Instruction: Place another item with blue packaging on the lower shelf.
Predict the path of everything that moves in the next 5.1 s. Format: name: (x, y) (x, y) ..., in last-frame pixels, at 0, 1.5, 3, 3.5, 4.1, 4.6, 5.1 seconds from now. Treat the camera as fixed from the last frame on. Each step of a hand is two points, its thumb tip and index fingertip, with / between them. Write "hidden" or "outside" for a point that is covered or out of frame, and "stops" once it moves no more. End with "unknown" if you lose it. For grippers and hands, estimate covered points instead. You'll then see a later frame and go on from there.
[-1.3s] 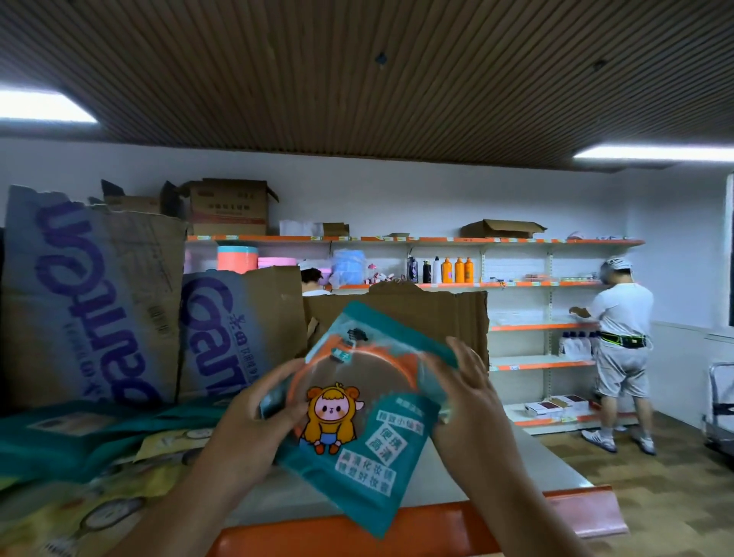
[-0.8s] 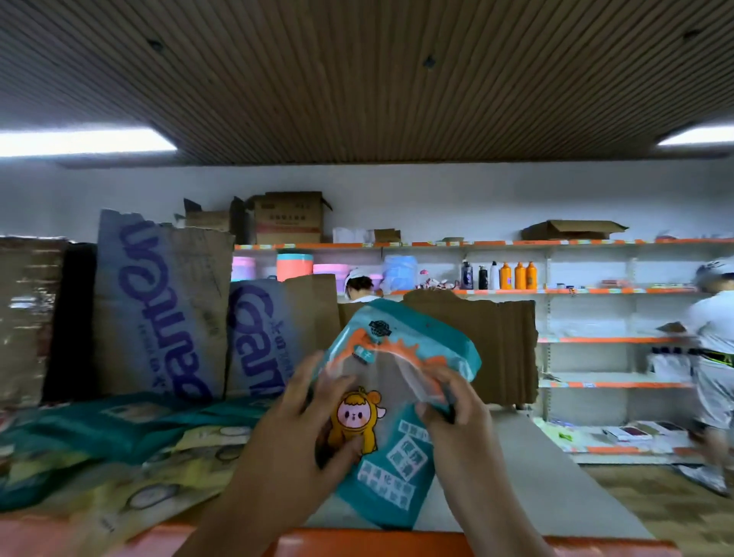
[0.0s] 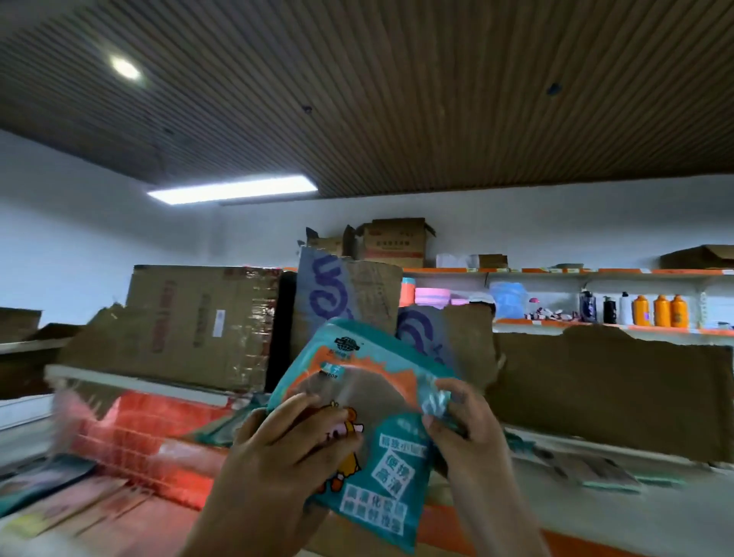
teal pouch with orange-rimmed mirror: (361, 425) outside outside (11, 454) (21, 478) stops
left hand: (328, 486)/(358, 446) outside outside outside/(10, 449) outside/(25, 476) outside/(18, 480) outside/(16, 484)
right hand: (421, 419)/(427, 392) (36, 411)/(22, 405) outside (47, 452)/(46, 444) (45, 479)/(60, 467) (32, 480)/(56, 456) (31, 482)/(56, 461)

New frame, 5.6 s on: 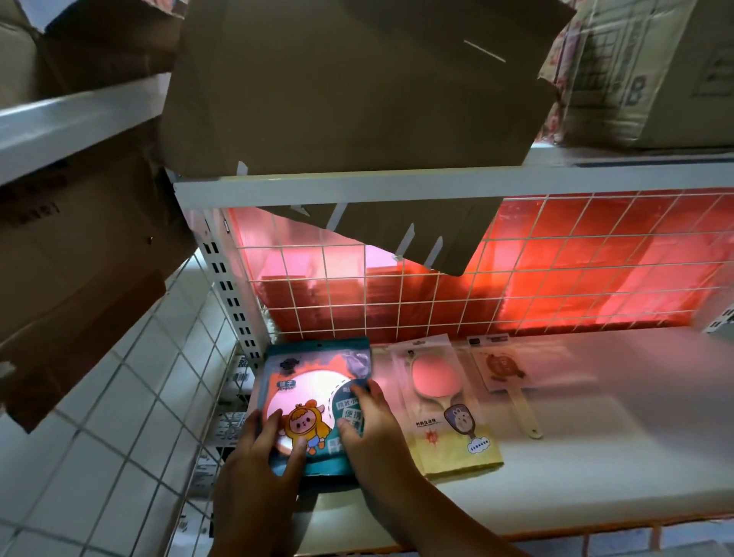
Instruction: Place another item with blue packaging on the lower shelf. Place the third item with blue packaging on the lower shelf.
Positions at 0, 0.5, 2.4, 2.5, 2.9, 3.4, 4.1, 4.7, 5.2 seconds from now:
left hand: (304, 440)/(275, 404) (322, 442)/(286, 411) unknown
right hand: (339, 420)/(348, 386) (345, 416)/(349, 383) (694, 540)/(688, 456) outside unknown

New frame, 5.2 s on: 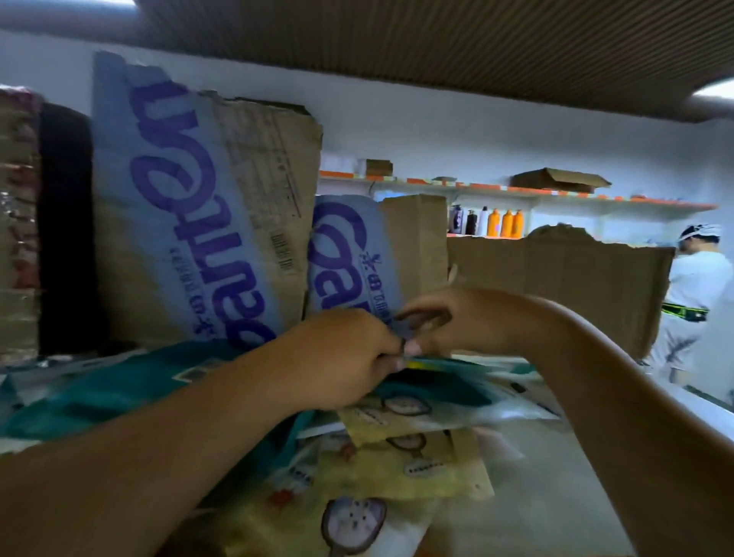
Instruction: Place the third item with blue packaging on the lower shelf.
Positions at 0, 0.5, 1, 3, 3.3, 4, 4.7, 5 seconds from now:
teal pouch with yellow-rimmed mirror: (419, 366) (398, 283) (400, 267) (271, 229) outside hidden outside outside
left hand: (408, 359)/(380, 379) (343, 242)/(338, 273) (351, 263)/(342, 273) (127, 269)/(211, 199) outside unknown
right hand: (396, 348)/(385, 314) (474, 258)/(440, 263) (448, 280)/(453, 271) unknown

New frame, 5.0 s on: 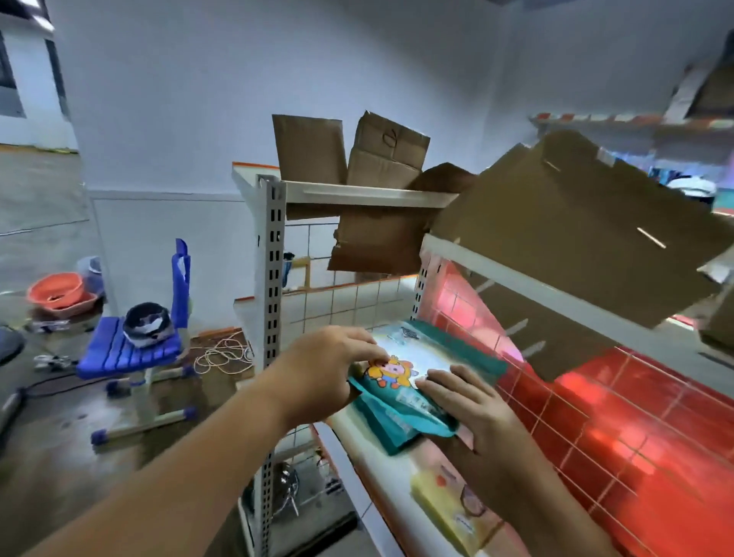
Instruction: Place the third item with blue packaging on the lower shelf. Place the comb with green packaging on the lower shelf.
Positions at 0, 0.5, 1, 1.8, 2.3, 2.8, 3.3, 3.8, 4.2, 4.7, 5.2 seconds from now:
teal pouch with yellow-rimmed mirror: (419, 370) (388, 366) (399, 372) (401, 380) (401, 378) (403, 378) (406, 382) (407, 381) (400, 414) (400, 414) hidden
left hand: (358, 374)/(392, 346) (350, 372)/(379, 355) (368, 390)/(388, 359) (372, 412)/(393, 378) (378, 399)/(397, 377) (380, 400)/(398, 379) (395, 391)/(403, 387) (399, 389)/(401, 387) (435, 341)/(452, 320) (569, 305)/(635, 266) unknown
right hand: (428, 430)/(416, 376) (376, 394)/(380, 367) (388, 400)/(389, 382) (374, 413)/(405, 389) (379, 408)/(408, 390) (376, 411)/(408, 391) (394, 402)/(409, 393) (394, 397)/(406, 395) (430, 349)/(447, 334) (610, 324)/(687, 288) unknown

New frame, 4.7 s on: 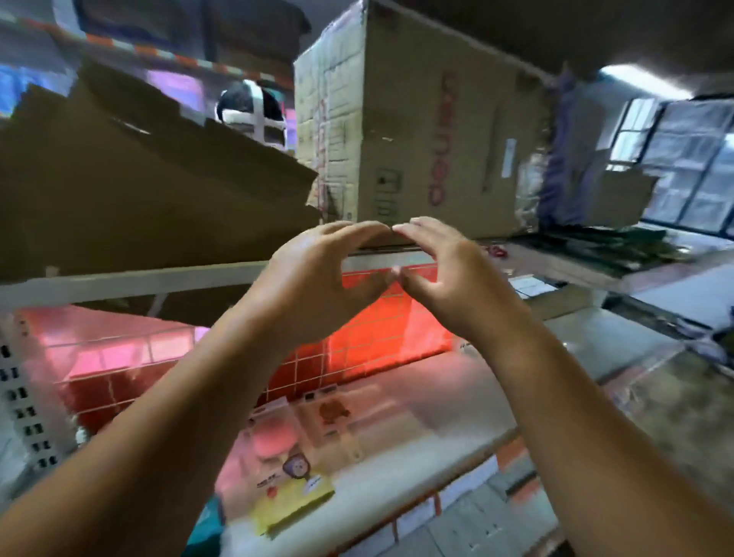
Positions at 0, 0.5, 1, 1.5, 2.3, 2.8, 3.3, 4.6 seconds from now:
green paddle comb in clear wrapper: hidden hidden hidden hidden hidden hidden (697, 231) (667, 229)
left hand: (395, 276)/(390, 229) outside outside outside outside outside outside (658, 233)/(650, 227)
right hand: (395, 271)/(395, 228) outside outside outside outside outside outside (663, 236)/(649, 229)

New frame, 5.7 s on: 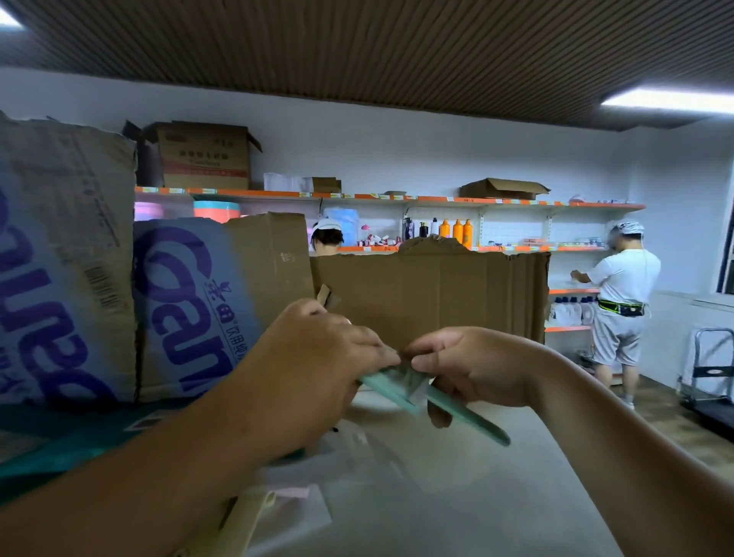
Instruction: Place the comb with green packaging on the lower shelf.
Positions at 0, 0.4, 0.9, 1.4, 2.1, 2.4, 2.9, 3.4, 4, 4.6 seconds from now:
green paddle comb in clear wrapper: (413, 388) (405, 327) (396, 348) (397, 314) (301, 284) outside hidden hidden outside outside
left hand: (366, 370)/(403, 360) (385, 336)/(386, 350) (384, 359)/(391, 358) (325, 343)/(361, 322) (266, 338)/(305, 291) outside unknown
right hand: (413, 364)/(394, 378) (397, 350)/(377, 334) (397, 353)/(377, 343) (385, 328)/(383, 308) (328, 323)/(311, 286) outside/(48, 233) unknown

